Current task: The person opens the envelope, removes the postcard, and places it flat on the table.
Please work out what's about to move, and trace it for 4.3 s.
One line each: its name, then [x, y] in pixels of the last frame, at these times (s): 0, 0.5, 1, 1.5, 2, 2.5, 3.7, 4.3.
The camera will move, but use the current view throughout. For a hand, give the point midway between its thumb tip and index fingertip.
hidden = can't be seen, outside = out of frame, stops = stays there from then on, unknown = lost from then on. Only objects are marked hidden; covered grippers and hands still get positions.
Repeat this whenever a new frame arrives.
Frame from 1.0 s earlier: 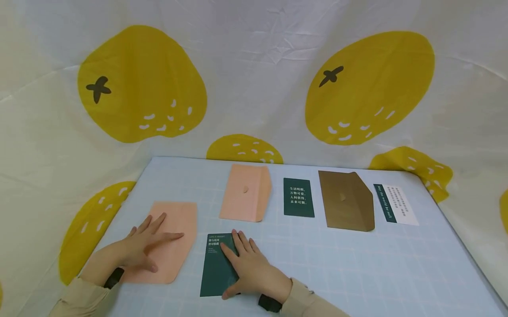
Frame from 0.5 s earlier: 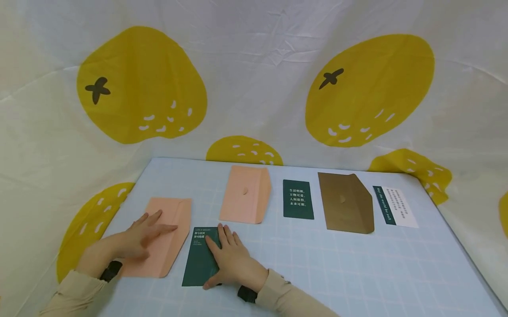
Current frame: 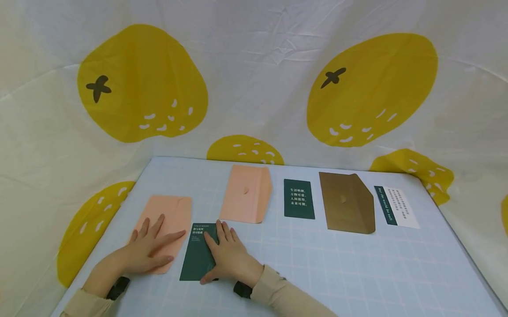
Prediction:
plain pink envelope: [160, 233] [153, 220] [152, 213] [153, 211] [154, 209] hidden [164, 186] [164, 185]
dark green postcard with small corner text: [198, 245] [192, 236] [183, 232] [188, 221] [195, 226] hidden [204, 189] [204, 190]
left hand: [176, 246] [167, 234] [163, 227] [163, 225] [164, 223] unknown

